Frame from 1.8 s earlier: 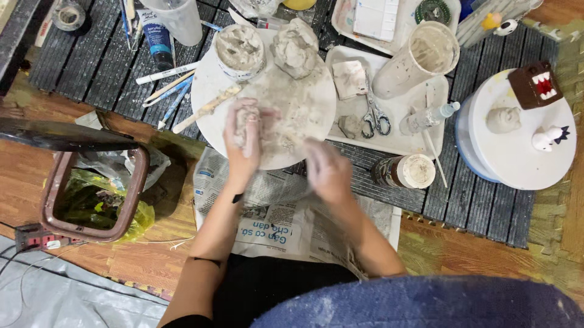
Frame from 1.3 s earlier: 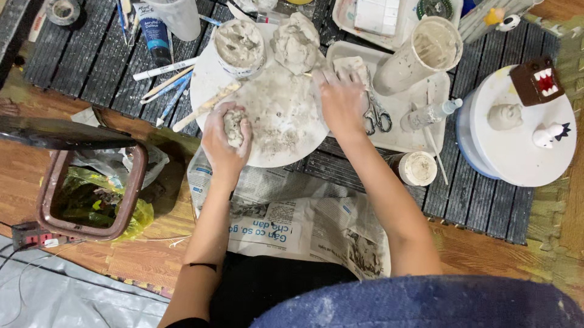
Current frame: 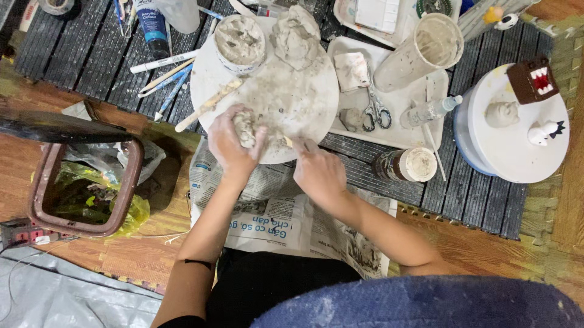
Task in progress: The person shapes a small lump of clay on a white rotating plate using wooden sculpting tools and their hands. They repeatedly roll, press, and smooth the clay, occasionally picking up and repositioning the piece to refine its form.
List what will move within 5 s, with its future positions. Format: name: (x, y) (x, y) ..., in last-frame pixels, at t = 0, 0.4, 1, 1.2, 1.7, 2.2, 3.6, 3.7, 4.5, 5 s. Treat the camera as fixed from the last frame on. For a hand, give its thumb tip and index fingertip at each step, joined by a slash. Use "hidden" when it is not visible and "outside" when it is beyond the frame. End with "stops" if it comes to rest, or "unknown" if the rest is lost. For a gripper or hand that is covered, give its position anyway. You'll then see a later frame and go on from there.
small lump of grey clay: (245, 128) (265, 139) (256, 133) (258, 134) (249, 107) (271, 106) (243, 114) (231, 115) (246, 126) (276, 105)
flat wooden sculpting knife: (291, 143) (284, 144) (272, 146) (275, 145) (283, 136) (311, 122) (323, 116) stops
left hand: (267, 125)/(241, 106) (285, 154)/(263, 115) (268, 149)/(258, 107) (258, 149)/(260, 111) (255, 121)/(256, 90) (274, 115)/(273, 84) (221, 99)/(247, 94) (209, 104)/(234, 93) (228, 124)/(245, 109) (283, 124)/(256, 77)
right hand: (306, 156)/(298, 133) (294, 152)/(290, 142) (275, 145)/(274, 140) (279, 145)/(277, 138) (286, 141)/(277, 129) (306, 131)/(305, 113) (300, 182)/(289, 168) (298, 177)/(293, 170) (276, 135)/(278, 130) (279, 120)/(282, 85)

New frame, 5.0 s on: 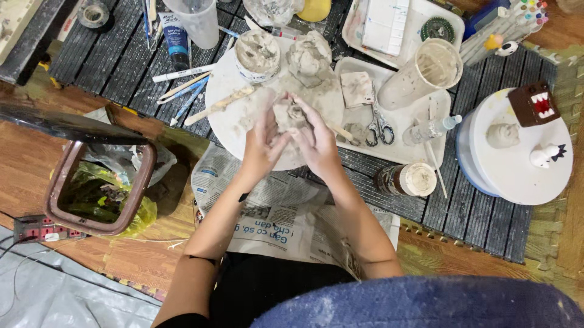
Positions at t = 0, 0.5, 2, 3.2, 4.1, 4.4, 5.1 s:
small lump of grey clay: (289, 116) (294, 121) (309, 120) (267, 132) (279, 141) (230, 121) (237, 122)
flat wooden sculpting knife: (334, 127) (334, 127) (334, 127) (334, 127) (334, 127) (317, 113) (276, 110)
left hand: (295, 134)/(272, 90) (293, 131)/(285, 109) (274, 147)/(269, 130) (268, 143)/(264, 120) (271, 150)/(276, 125) (222, 119)/(226, 109) (225, 116)/(225, 112)
right hand: (292, 129)/(296, 98) (299, 124)/(297, 112) (328, 101)/(312, 109) (307, 141)/(306, 135) (293, 144)/(284, 127) (315, 125)/(318, 105) (295, 114)/(283, 104)

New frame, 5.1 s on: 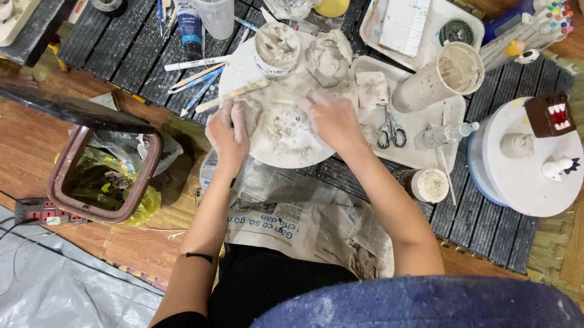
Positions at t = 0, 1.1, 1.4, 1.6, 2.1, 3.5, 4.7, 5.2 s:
small lump of grey clay: (248, 114) (239, 108) (242, 108) (241, 107) (248, 122) (286, 146) (274, 118) (264, 120)
flat wooden sculpting knife: (297, 103) (285, 135) (281, 133) (286, 148) (319, 151) (335, 147) (317, 138) (325, 118)
left hand: (237, 107)/(237, 103) (224, 102)/(227, 94) (227, 102)/(226, 93) (229, 100)/(231, 95) (236, 116)/(233, 105) (286, 150)/(282, 141) (266, 122)/(274, 120) (263, 120)/(263, 106)
right hand: (308, 109)/(295, 98) (308, 135)/(300, 125) (317, 135)/(304, 129) (319, 155)/(301, 142) (330, 155)/(328, 147) (337, 151)/(335, 145) (322, 150)/(316, 146) (328, 125)/(325, 119)

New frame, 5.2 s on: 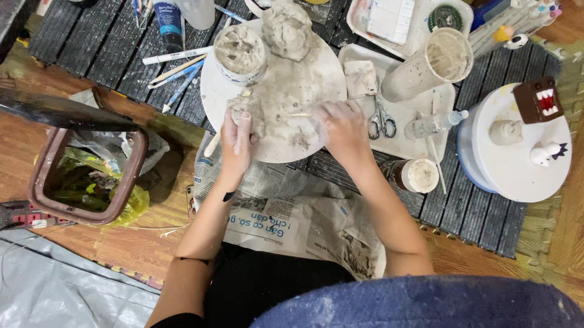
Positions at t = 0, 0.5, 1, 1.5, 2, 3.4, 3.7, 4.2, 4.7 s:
small lump of grey clay: (247, 114) (260, 110) (252, 107) (252, 109) (248, 108) (268, 118) (270, 121) (259, 115) (261, 114)
flat wooden sculpting knife: (305, 114) (339, 125) (324, 143) (313, 149) (304, 147) (288, 128) (291, 132) (326, 153) (316, 151)
left hand: (246, 114)/(246, 99) (268, 121)/(262, 107) (262, 117)/(260, 111) (263, 121)/(255, 110) (256, 119)/(250, 107) (278, 131)/(256, 104) (279, 131)/(271, 115) (264, 124)/(258, 105) (265, 123)/(258, 105)
right hand: (313, 117)/(310, 111) (349, 133)/(347, 121) (332, 156)/(331, 145) (319, 160)/(319, 152) (311, 154)/(313, 151) (296, 141)/(297, 135) (301, 142)/(305, 139) (334, 163)/(331, 153) (329, 157)/(323, 150)

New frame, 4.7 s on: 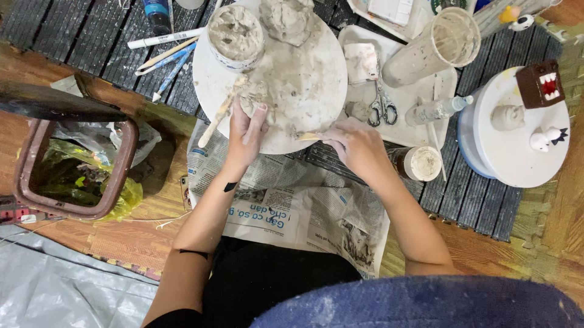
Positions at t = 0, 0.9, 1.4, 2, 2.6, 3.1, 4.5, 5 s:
small lump of grey clay: (256, 98) (256, 98) (264, 106) (260, 107) (265, 111) (252, 110) (238, 96) (242, 97)
flat wooden sculpting knife: (315, 137) (298, 120) (301, 119) (282, 117) (287, 123) (324, 121) (304, 104) (328, 54)
left hand: (262, 108)/(253, 89) (263, 108)/(254, 90) (287, 131)/(263, 90) (276, 119)/(259, 90) (271, 119)/(267, 100) (254, 116)/(251, 97) (231, 101)/(234, 83) (237, 104)/(229, 88)
right hand: (328, 143)/(322, 136) (316, 129)/(309, 121) (314, 127)/(316, 122) (295, 126)/(296, 120) (300, 135)/(301, 131) (326, 129)/(323, 121) (317, 111)/(301, 102) (293, 63)/(284, 53)

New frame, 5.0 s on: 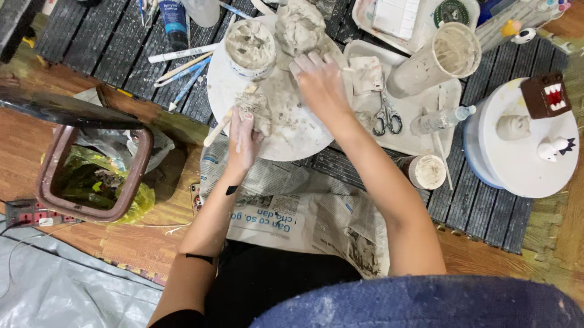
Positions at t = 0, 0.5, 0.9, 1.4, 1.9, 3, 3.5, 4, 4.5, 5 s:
small lump of grey clay: (254, 109) (257, 112) (255, 112) (258, 119) (293, 182) hidden hidden (297, 168) (295, 170) (289, 172)
flat wooden sculpting knife: (336, 69) (340, 81) (343, 90) (341, 120) (330, 132) (352, 144) (348, 141) (338, 160) (331, 164) (327, 171)
left hand: (249, 115)/(241, 101) (251, 115)/(256, 100) (252, 116)/(253, 99) (246, 118)/(257, 106) (299, 202)/(295, 188) (314, 168)/(311, 150) (313, 165)/(311, 160) (308, 175)/(310, 155) (297, 158)/(303, 171) (288, 152)/(297, 167)
right hand: (302, 78)/(294, 68) (315, 121)/(303, 114) (305, 92)/(299, 82) (314, 128)/(311, 118) (322, 144)/(303, 131) (332, 144)/(317, 134) (336, 144)/(325, 129) (324, 165)/(313, 146) (319, 169)/(307, 151) (316, 175)/(302, 157)

